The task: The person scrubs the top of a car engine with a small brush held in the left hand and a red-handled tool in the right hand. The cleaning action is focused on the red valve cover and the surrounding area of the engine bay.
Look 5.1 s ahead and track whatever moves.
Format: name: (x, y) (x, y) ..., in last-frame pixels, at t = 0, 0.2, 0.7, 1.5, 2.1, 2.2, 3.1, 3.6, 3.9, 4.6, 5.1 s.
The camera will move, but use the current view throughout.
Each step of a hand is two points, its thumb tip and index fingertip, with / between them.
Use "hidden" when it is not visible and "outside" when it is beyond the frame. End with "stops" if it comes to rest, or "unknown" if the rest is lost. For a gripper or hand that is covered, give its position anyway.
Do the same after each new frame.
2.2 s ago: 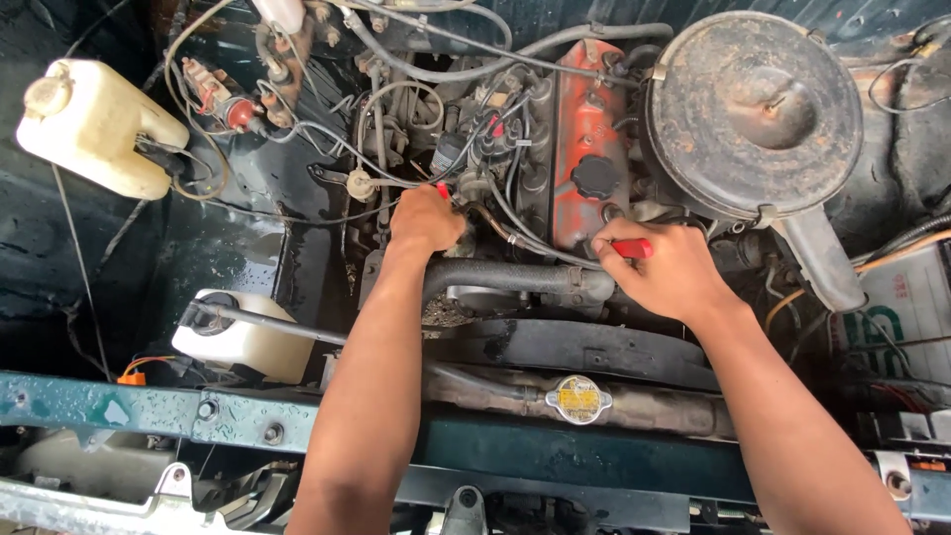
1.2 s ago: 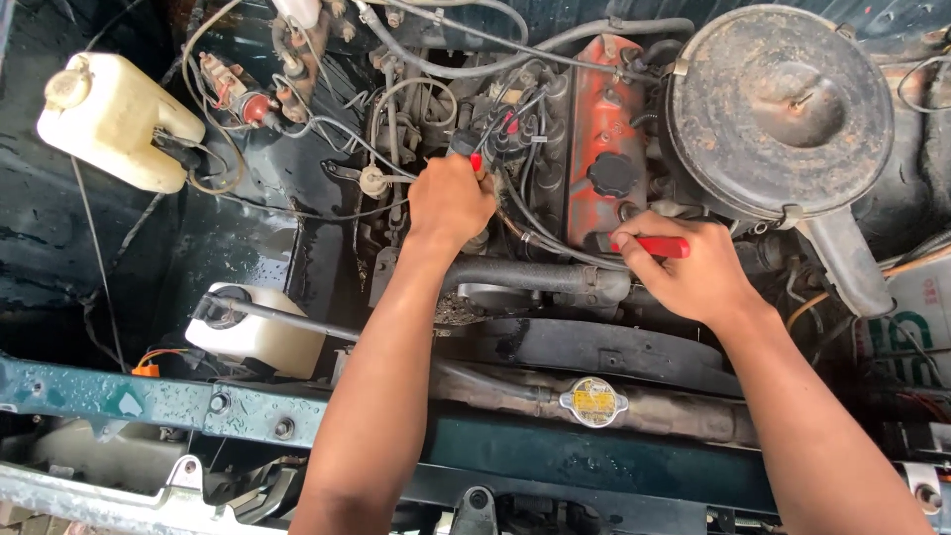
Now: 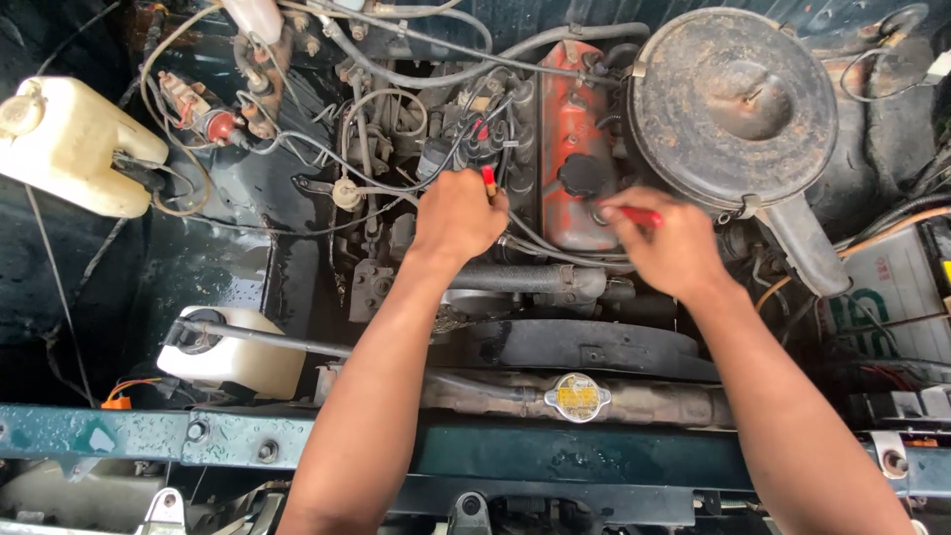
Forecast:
pale-bristled brush with red-tipped wooden handle: (490, 189) (499, 173) (527, 175) (538, 195) (535, 193) (535, 192) (583, 168) (563, 161) (555, 154) (556, 152) (563, 159)
red-handled brush with dark bristles: (630, 214) (604, 223) (598, 239) (629, 218) (604, 228) (610, 221) (618, 221) (577, 244) (563, 247) (568, 233) (628, 215)
left hand: (492, 195)/(480, 209) (511, 173)/(495, 193) (533, 181)/(540, 170) (544, 194)/(544, 198) (540, 194)/(540, 198) (540, 198)/(536, 199) (591, 180)/(587, 167) (574, 169)/(565, 159) (565, 157)/(559, 152) (566, 154)/(564, 153) (569, 165)/(565, 159)
right hand: (606, 214)/(604, 207) (592, 220)/(585, 216) (582, 242)/(571, 237) (608, 212)/(602, 206) (589, 228)/(583, 226) (599, 220)/(591, 216) (606, 227)/(592, 212) (563, 244)/(568, 231) (545, 251)/(554, 240) (556, 236)/(565, 226) (617, 212)/(604, 213)

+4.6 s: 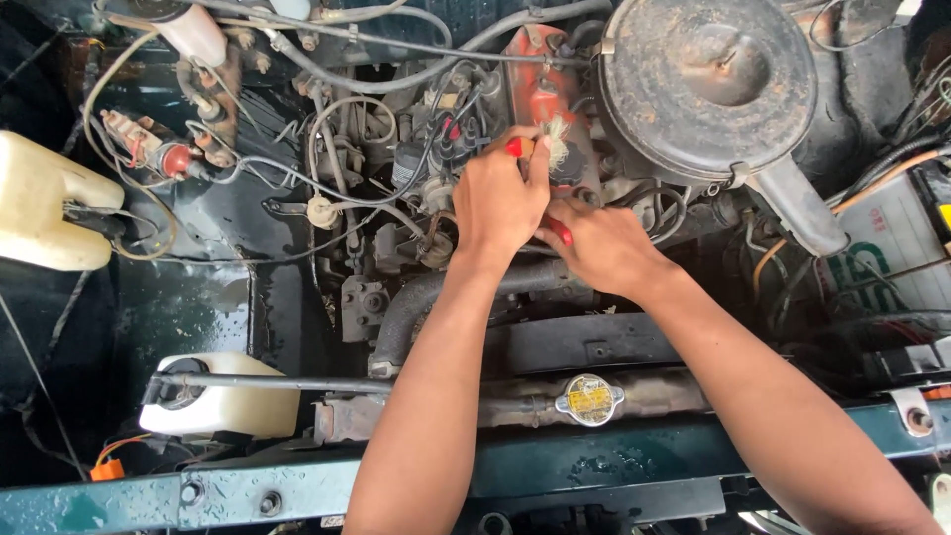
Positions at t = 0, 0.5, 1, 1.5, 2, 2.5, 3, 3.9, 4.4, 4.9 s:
pale-bristled brush with red-tipped wooden handle: (532, 146) (541, 152) (550, 156) (546, 170) (548, 165) (542, 162) (539, 172) (541, 174) (552, 183) (554, 185)
red-handled brush with dark bristles: (556, 227) (616, 202) (623, 222) (639, 198) (630, 198) (629, 189) (625, 194) (619, 198) (648, 180) (645, 186)
left hand: (543, 147)/(541, 146) (547, 158)/(542, 152) (564, 158)/(557, 161) (562, 170)/(545, 197) (567, 178)/(544, 206) (561, 164)/(547, 169) (557, 173)/(538, 205) (565, 175)/(539, 206) (573, 187)/(544, 225) (578, 190)/(545, 223)
right hand: (543, 232)/(552, 220) (604, 201)/(590, 203) (604, 229)/(589, 232) (627, 204)/(611, 223) (613, 199)/(593, 218) (613, 202)/(630, 218) (613, 205)/(594, 219) (606, 208)/(604, 236) (639, 188)/(651, 220) (622, 202)/(641, 232)

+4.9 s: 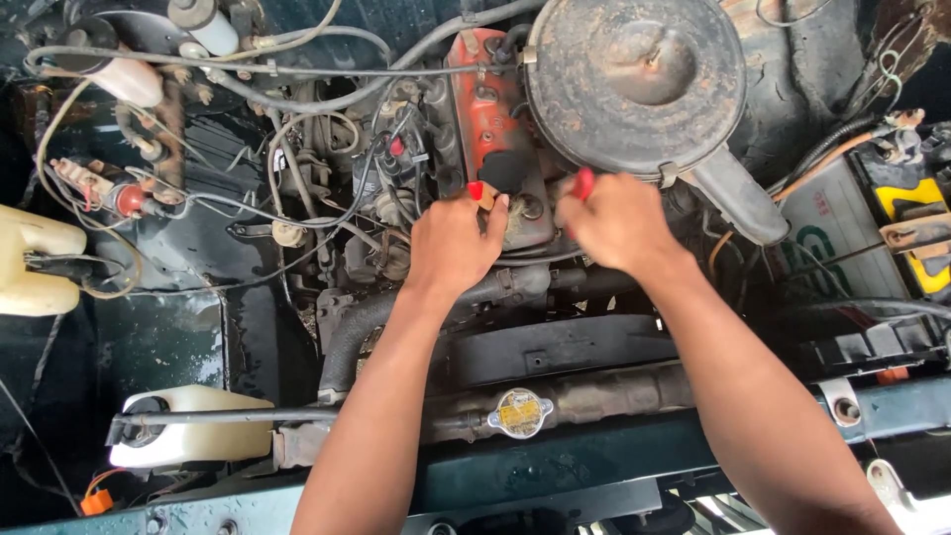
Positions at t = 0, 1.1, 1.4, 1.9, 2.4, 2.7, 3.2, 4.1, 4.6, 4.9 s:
pale-bristled brush with red-tipped wooden handle: (487, 198) (490, 199) (491, 199) (473, 194) (466, 189) (462, 186) (453, 181) (465, 188) stops
red-handled brush with dark bristles: (581, 189) (553, 206) (570, 182) (543, 214) (538, 237) (538, 245) (538, 232) (535, 219) (542, 205) (543, 203)
left hand: (509, 201)/(484, 234) (509, 205)/(486, 233) (506, 205)/(486, 230) (485, 202)/(471, 232) (481, 200)/(470, 221) (477, 197)/(465, 218) (467, 195)/(454, 213) (478, 205)/(464, 218) (469, 201)/(457, 205) (464, 199)/(453, 198)
right hand: (559, 206)/(582, 234) (546, 210)/(532, 229) (565, 192)/(577, 185) (535, 223)/(531, 241) (530, 249)/(552, 261) (526, 247)/(523, 266) (526, 245)/(549, 266) (523, 229)/(509, 241) (524, 201)/(517, 219) (525, 201)/(533, 223)

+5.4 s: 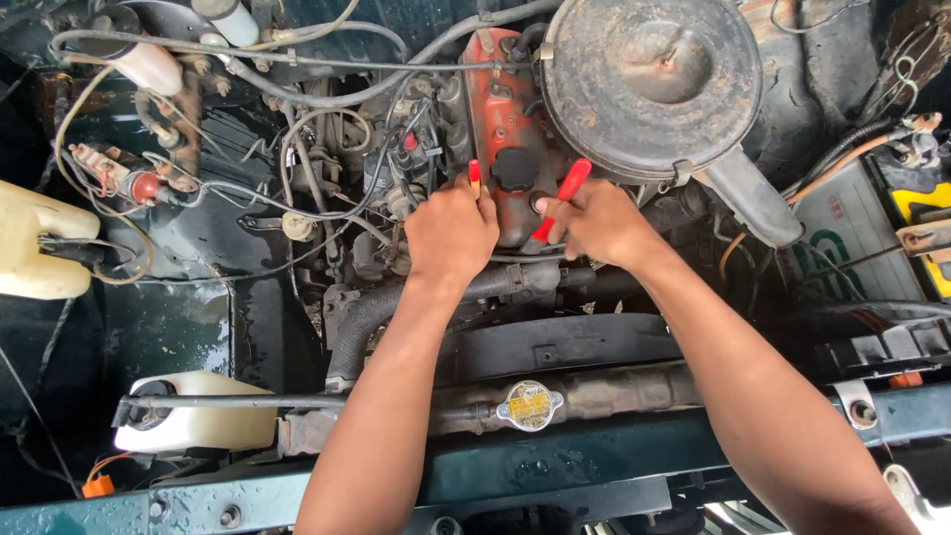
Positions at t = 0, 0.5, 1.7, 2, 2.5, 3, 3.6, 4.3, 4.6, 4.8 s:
pale-bristled brush with red-tipped wooden handle: (475, 184) (481, 183) (484, 184) (484, 183) (488, 187) (503, 193) (493, 193) (499, 193) (490, 189) (487, 179)
red-handled brush with dark bristles: (559, 204) (562, 198) (575, 198) (578, 174) (560, 198) (541, 210) (521, 231) (537, 233) (534, 241) (538, 243)
left hand: (481, 199)/(468, 196) (484, 196)/(474, 195) (489, 198)/(476, 194) (486, 197)/(475, 193) (495, 204)/(479, 198) (510, 209)/(496, 218) (509, 212)/(492, 231) (509, 206)/(496, 224) (504, 195)/(495, 215) (506, 178)/(496, 193)
right hand: (541, 200)/(548, 231) (543, 198)/(553, 229) (559, 195)/(570, 219) (576, 198)/(594, 196) (546, 202)/(558, 216) (544, 228)/(554, 219) (533, 224)/(527, 211) (534, 236)/(536, 232) (524, 241)/(519, 237) (522, 251)/(518, 256)

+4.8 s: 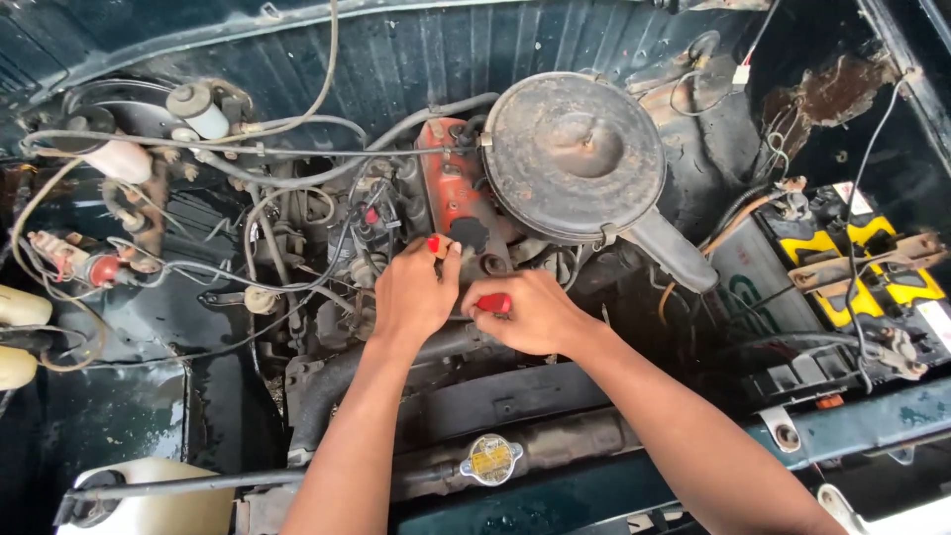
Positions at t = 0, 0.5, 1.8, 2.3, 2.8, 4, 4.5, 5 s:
pale-bristled brush with red-tipped wooden handle: (441, 250) (455, 262) (460, 270) (453, 265) stops
red-handled brush with dark bristles: (490, 305) (521, 277) (495, 299) (495, 312) (497, 307) (511, 289) (513, 279) (524, 266)
left hand: (458, 249)/(451, 261) (473, 269)/(455, 302) (473, 276)/(457, 293) (465, 262)/(455, 280) (468, 258)/(455, 283) (464, 260)/(458, 278) (463, 264)/(454, 286) (467, 263)/(455, 288)
right hand: (476, 313)/(474, 317) (515, 279)/(523, 290) (490, 297)/(511, 303) (487, 312)/(502, 318) (486, 310)/(498, 318) (485, 279)/(528, 302) (499, 280)/(527, 294) (517, 271)/(532, 277)

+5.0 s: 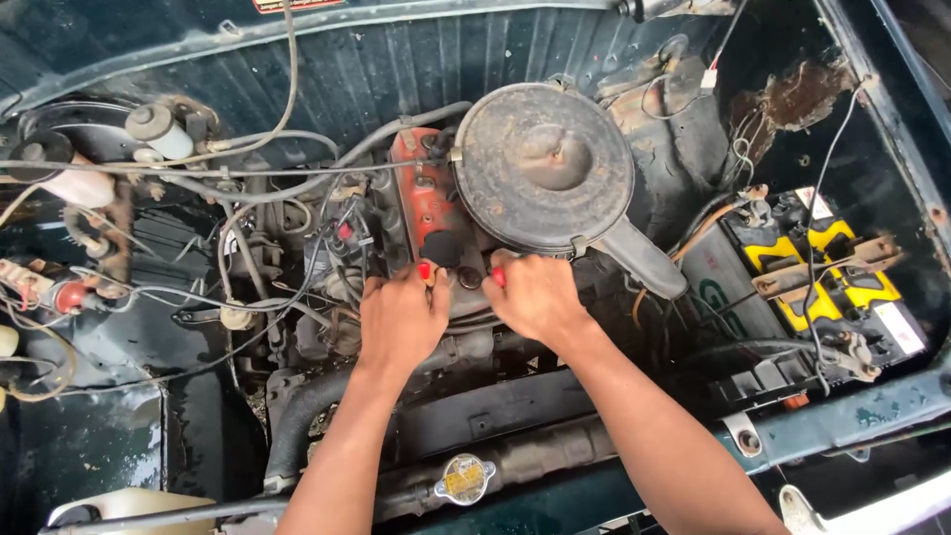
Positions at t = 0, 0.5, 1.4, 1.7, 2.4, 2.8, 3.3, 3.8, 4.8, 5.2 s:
pale-bristled brush with red-tipped wooden handle: (428, 275) (425, 275) (407, 266) (407, 264) (422, 269) (420, 270) (433, 279) (421, 280) (409, 266) (421, 269)
red-handled brush with dark bristles: (498, 276) (495, 281) (476, 296) (496, 277) (481, 307) (480, 327) (487, 297) (462, 318) (477, 291) (484, 281)
left hand: (440, 276)/(430, 300) (440, 271)/(432, 278) (420, 262)/(411, 265) (419, 264)/(409, 268) (431, 273)/(427, 275) (428, 271)/(431, 263) (439, 284)/(446, 278) (428, 285)/(430, 280) (417, 273)/(418, 261) (430, 279)/(431, 268)
right hand: (490, 281)/(506, 287) (485, 287)/(503, 298) (460, 307)/(459, 314) (478, 283)/(476, 284) (475, 307)/(479, 312) (471, 324)/(464, 327) (470, 303)/(470, 296) (454, 316)/(458, 313) (467, 291)/(461, 293) (473, 281)/(467, 279)

